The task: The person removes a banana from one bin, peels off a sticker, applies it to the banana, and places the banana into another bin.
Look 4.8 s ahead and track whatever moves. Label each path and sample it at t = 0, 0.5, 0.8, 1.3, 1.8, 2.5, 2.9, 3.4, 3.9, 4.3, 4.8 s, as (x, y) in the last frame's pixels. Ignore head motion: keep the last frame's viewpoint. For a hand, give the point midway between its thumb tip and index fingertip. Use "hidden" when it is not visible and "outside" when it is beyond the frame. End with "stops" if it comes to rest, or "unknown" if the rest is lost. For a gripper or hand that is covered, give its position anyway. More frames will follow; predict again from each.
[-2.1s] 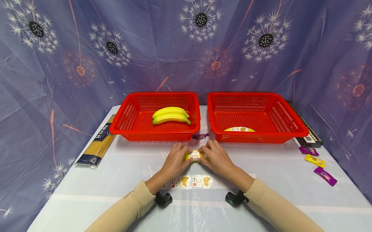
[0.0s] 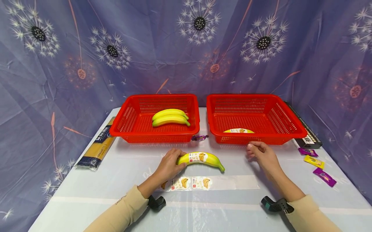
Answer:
yellow banana: (200, 158) (200, 158) (200, 159) (204, 151) (225, 120) (246, 122) (244, 128) (243, 129) (238, 129) stops
white sticker with banana picture: (198, 157) (198, 157) (198, 157) (202, 150) (221, 120) (243, 121) (241, 127) (242, 131) (237, 128) stops
left hand: (186, 162) (186, 162) (186, 162) (189, 153) (208, 125) (232, 124) (232, 130) (232, 127) (221, 121) (188, 121) (161, 112)
right hand: (250, 146) (265, 136) (266, 136) (265, 136) (265, 136) (265, 136) (265, 136) (266, 136) (265, 137) (244, 144) (204, 143)

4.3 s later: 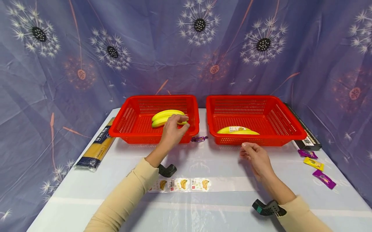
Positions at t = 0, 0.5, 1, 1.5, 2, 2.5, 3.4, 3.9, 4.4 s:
yellow banana: (167, 121) (167, 121) (167, 121) (170, 120) (171, 119) (170, 117) (161, 131) (187, 160) (198, 161)
left hand: (188, 122) (161, 113) (156, 115) (158, 119) (159, 119) (158, 117) (145, 139) (173, 164) (189, 164)
right hand: (243, 145) (204, 144) (193, 128) stops

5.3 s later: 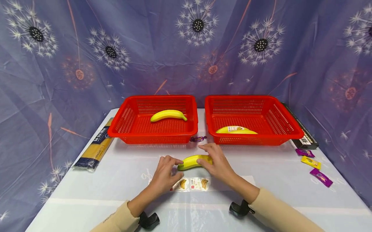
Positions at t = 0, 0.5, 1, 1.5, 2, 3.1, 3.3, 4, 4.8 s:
white sticker with banana picture: (199, 184) (199, 184) (199, 184) (200, 186) (201, 186) (202, 189) (205, 181) (202, 169) (202, 162)
left hand: (183, 172) (186, 186) (189, 188) (190, 189) (190, 189) (189, 188) (189, 187) (197, 172) (196, 164)
right hand: (198, 156) (202, 183) (204, 186) (206, 189) (206, 184) (210, 191) (212, 184) (211, 173) (210, 165)

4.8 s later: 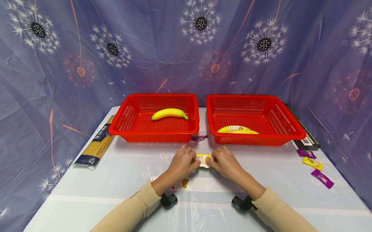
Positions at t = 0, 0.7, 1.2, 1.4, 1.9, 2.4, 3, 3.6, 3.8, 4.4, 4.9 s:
right hand: (212, 164) (215, 163) (207, 162) (204, 162) (204, 162) (205, 162) (210, 162) (204, 159) (205, 160) stops

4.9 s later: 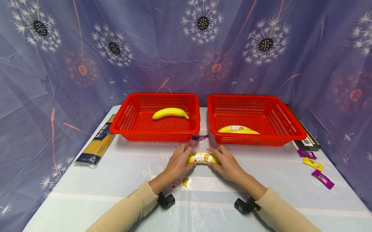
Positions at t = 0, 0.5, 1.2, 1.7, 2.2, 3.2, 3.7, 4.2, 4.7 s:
yellow banana: (202, 157) (201, 157) (200, 157) (200, 157) (201, 158) (201, 158) (206, 150) (233, 119) (246, 111)
white sticker with banana picture: (202, 157) (202, 157) (201, 157) (200, 157) (200, 157) (200, 157) (204, 149) (230, 118) (243, 110)
left hand: (196, 160) (196, 160) (190, 159) (185, 161) (185, 161) (185, 161) (189, 152) (214, 122) (230, 114)
right hand: (208, 159) (206, 160) (205, 160) (206, 160) (236, 154) (268, 137) stops

